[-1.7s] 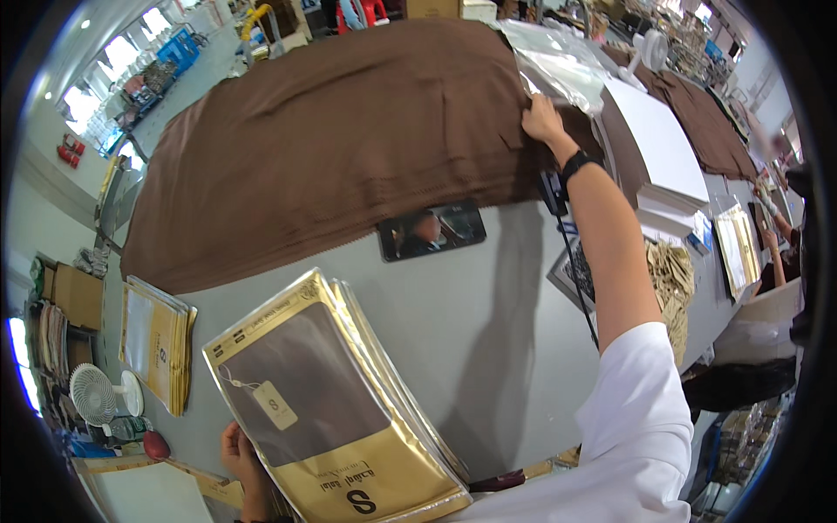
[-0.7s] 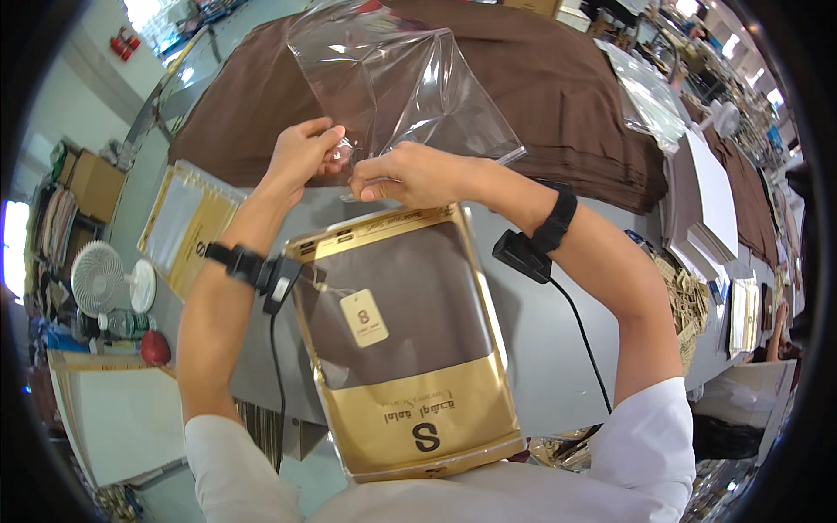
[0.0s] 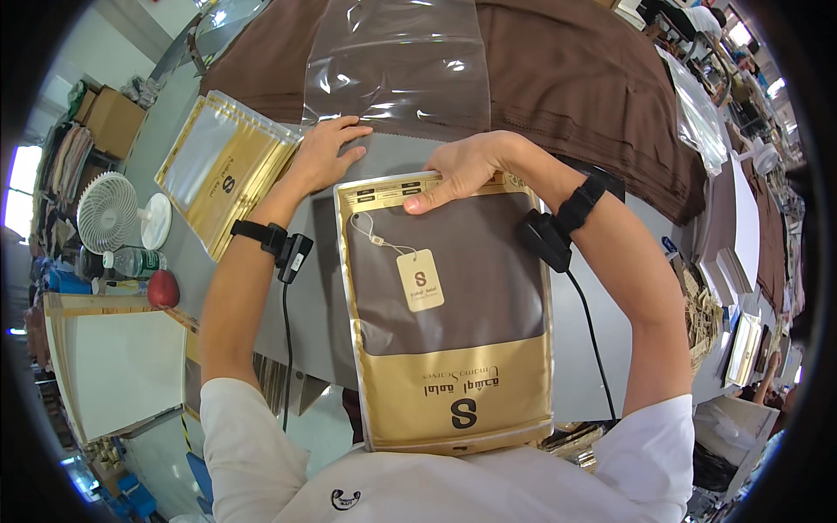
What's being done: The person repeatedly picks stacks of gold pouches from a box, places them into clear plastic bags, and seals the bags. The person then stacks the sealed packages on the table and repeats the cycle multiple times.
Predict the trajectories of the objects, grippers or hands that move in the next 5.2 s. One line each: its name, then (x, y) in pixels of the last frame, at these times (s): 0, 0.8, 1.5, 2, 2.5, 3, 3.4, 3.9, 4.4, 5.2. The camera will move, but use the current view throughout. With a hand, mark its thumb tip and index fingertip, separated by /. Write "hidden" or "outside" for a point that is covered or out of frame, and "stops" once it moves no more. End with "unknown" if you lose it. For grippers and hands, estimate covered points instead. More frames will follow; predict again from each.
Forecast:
stack of gold pouches: (447, 314) (461, 361) (461, 360) (460, 359) (459, 361) (461, 355) (445, 343) (443, 337) (454, 349) (448, 348)
clear plastic bag: (396, 65) (419, 125) (423, 127) (422, 125) (412, 130) (398, 139) (409, 134) (435, 131) (439, 122) (453, 157)
left hand: (359, 153)/(368, 133) (380, 229)/(380, 212) (368, 240)/(371, 219) (362, 240)/(361, 229) (351, 211)/(347, 213) (374, 241)/(331, 213) (353, 234)/(373, 232) (357, 237)/(362, 222) (494, 286)/(530, 249) (354, 279)/(354, 266)
right hand: (404, 221)/(437, 201) (441, 286)/(464, 262) (440, 288)/(456, 259) (440, 286)/(460, 256) (438, 284)/(439, 226) (562, 263)/(576, 244) (543, 248)/(526, 243) (527, 242)/(520, 245) (539, 221)/(541, 210) (545, 252)/(546, 234)

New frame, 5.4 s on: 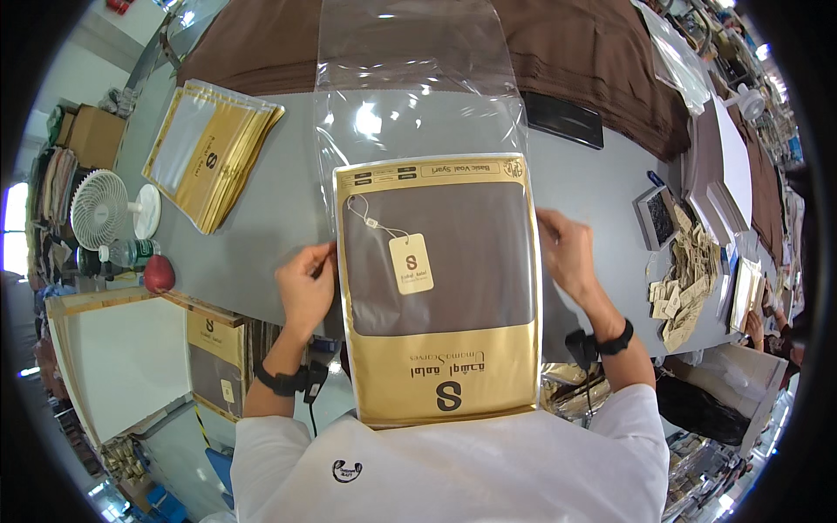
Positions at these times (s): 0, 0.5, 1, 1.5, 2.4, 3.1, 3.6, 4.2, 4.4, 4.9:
stack of gold pouches: (439, 288) (439, 288) (415, 276) (426, 272) (408, 230) (368, 134) (370, 147) stops
clear plastic bag: (421, 118) (416, 201) (405, 240) (417, 255) (402, 216) (376, 200) (383, 201) (377, 206) (377, 206) (374, 196)
thin adhesive liner strip: hidden hidden hidden hidden hidden hidden (433, 327) (634, 308) (616, 324) (616, 324)
left hand: (330, 250)/(331, 242) (350, 368)/(347, 366) (323, 358)/(362, 339) (334, 360)/(370, 336) (438, 337)/(432, 306) (390, 372)/(380, 360) (363, 327)/(375, 336) (293, 337)/(298, 319) (299, 305)/(281, 282) (375, 350)/(367, 346)
right hand: (536, 218)/(533, 208) (538, 326)/(534, 316) (511, 321)/(512, 297) (451, 359)/(429, 349) (435, 320)/(410, 300) (412, 261)/(387, 242) (385, 341)/(381, 334) (648, 302)/(652, 294) (532, 270)/(533, 256) (396, 311)/(383, 282)

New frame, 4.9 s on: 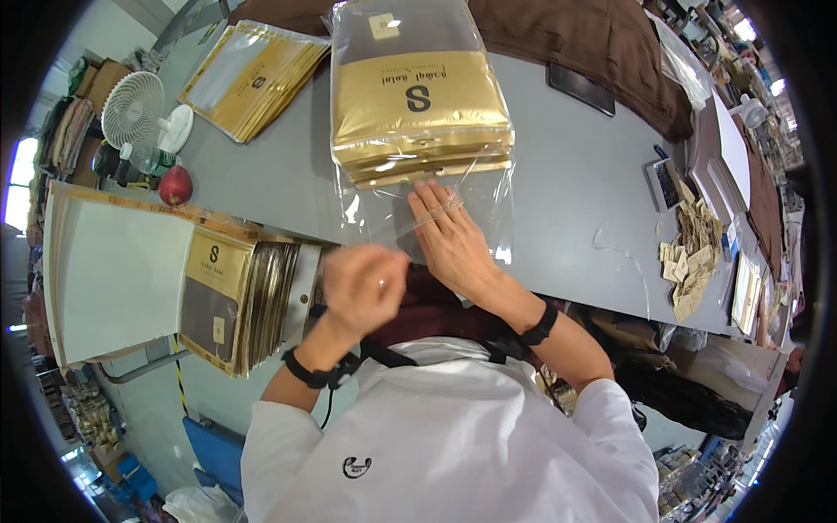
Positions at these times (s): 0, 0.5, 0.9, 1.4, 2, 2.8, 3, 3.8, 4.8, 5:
stack of gold pouches: (417, 85) (417, 85) (417, 85) (417, 85) (417, 85) (417, 85) (417, 85) (417, 85) (440, 201) (505, 237)
clear plastic bag: (420, 115) (418, 104) (417, 103) (419, 104) (424, 116) (425, 120) (427, 116) (424, 105) (438, 201) (501, 236)
left hand: (400, 264)/(397, 248) (417, 270)/(415, 246) (421, 271)/(423, 250) (419, 267)/(421, 247) (338, 254)/(348, 230) (310, 179)/(324, 184) (307, 162)/(322, 172) (333, 139)/(341, 153) (384, 289)/(366, 259) (403, 318)/(399, 282)
right hand: (422, 234)/(416, 199) (416, 217)/(419, 182) (404, 197)/(416, 177) (400, 195)/(402, 178) (567, 210)/(557, 187) (532, 161)/(528, 160) (539, 128)/(529, 132) (518, 114)/(516, 125) (503, 253)/(521, 224) (531, 319)/(551, 286)

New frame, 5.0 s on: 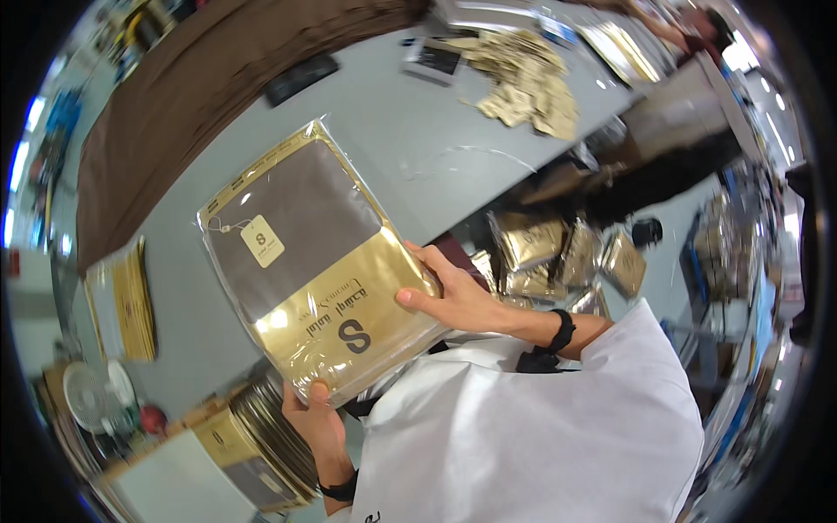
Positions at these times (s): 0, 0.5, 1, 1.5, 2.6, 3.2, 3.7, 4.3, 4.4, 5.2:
stack of gold pouches: (320, 261) (607, 237) hidden hidden hidden hidden hidden hidden hidden hidden
clear plastic bag: (320, 261) (604, 236) hidden hidden hidden hidden hidden hidden hidden hidden
stack of gold pouches: (255, 451) (255, 451) (255, 451) (256, 453) (265, 457) (267, 453) (224, 404) (228, 392) stops
left hand: (314, 384)/(300, 358) (534, 293)/(538, 248) (347, 342)/(348, 329) (276, 464)/(286, 450) (282, 453)/(273, 466) (302, 504)/(287, 487) (247, 405)/(242, 373) (247, 389)/(245, 357) stops
right hand: (400, 296)/(406, 247) (603, 321)/(606, 311) (510, 245)/(504, 234) (341, 255)/(330, 256) (349, 272)/(338, 271) (224, 286)/(214, 281) (221, 362)/(205, 332) (255, 323)/(245, 321) (256, 328)/(247, 322) (262, 345)/(238, 348)

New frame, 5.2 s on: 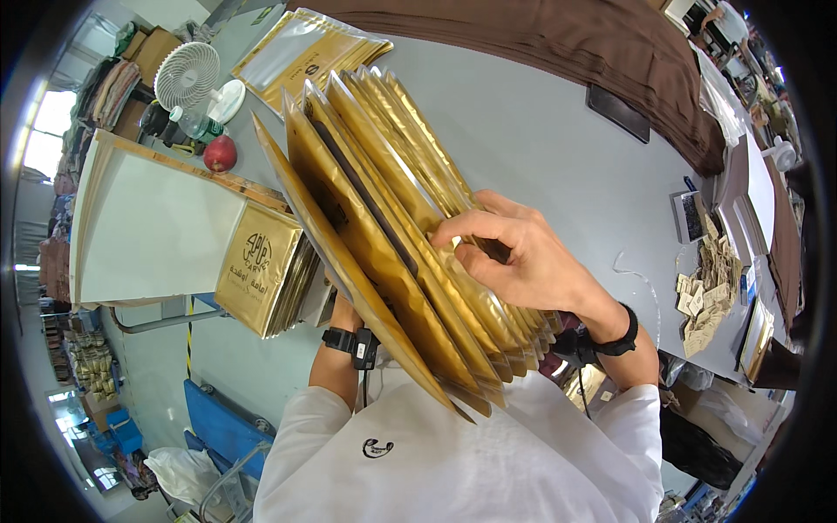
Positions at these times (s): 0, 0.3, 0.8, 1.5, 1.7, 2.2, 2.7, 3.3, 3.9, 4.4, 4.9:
stack of gold pouches: (399, 246) (396, 240) (385, 215) (494, 169) (500, 176) (494, 98) (497, 182) (515, 193) (494, 202) (499, 187) (504, 185)
single gold pouch: hidden hidden hidden hidden hidden (544, 120) (499, 177) (489, 148) (551, 182) (508, 184) (504, 183)
left hand: (357, 240)/(377, 217) (355, 244)/(374, 220) (350, 248)/(368, 224) (405, 159)/(413, 154) (415, 156)/(421, 155) (361, 162)/(377, 154) (434, 152)/(427, 144) (347, 61)/(366, 54) (451, 170)/(416, 117) (431, 152)/(407, 131) (400, 155)/(406, 149)
right hand: (463, 253)/(441, 230) (450, 253)/(432, 212) (418, 313)/(412, 236) (547, 200)/(551, 157) (550, 203)/(558, 162) (486, 236)/(506, 120) (555, 199)/(557, 177) (563, 190)/(571, 168) (598, 219)/(583, 208) (573, 176)/(588, 146) (572, 167)/(578, 148)

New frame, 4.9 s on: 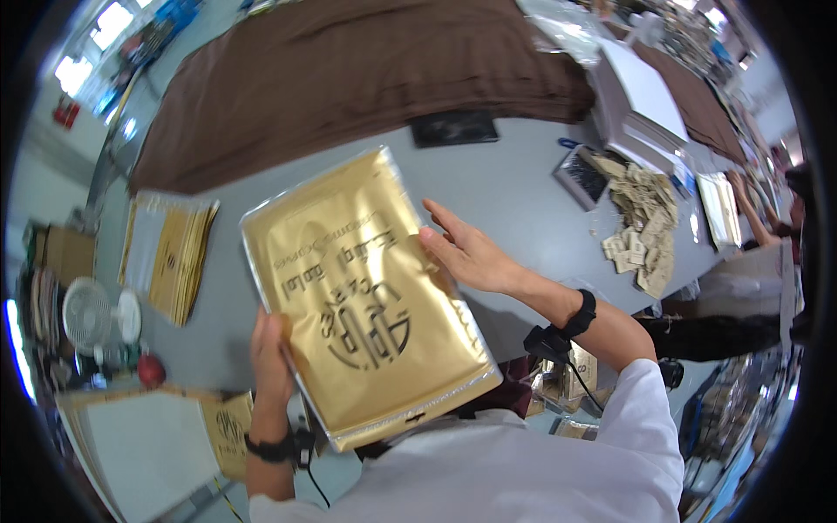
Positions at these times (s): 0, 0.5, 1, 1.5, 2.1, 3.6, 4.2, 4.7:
stack of gold pouches: (366, 301) (364, 304) (363, 292) (363, 299) (363, 299) (371, 314) (373, 327) (372, 328)
single gold pouch: (364, 301) (359, 301) (355, 293) (361, 298) (361, 298) (368, 313) (371, 326) (369, 327)
clear plastic bag: hidden (564, 32) (559, 35) (469, 26) (323, 79) (318, 113) (302, 148) (280, 158)
left hand: (272, 316)/(278, 298) (250, 340)/(251, 329) (254, 344)/(252, 335) (204, 211)/(207, 198) (264, 145)/(251, 131) (287, 186)/(289, 175) (277, 261)/(275, 241) (259, 242)/(259, 245)
right hand: (423, 235)/(426, 201) (545, 64)/(543, 55) (536, 58)/(537, 58) (425, 61)/(416, 54) (281, 140)/(288, 133) (317, 249)/(336, 214) (323, 271)/(342, 239) (324, 267)/(331, 228)

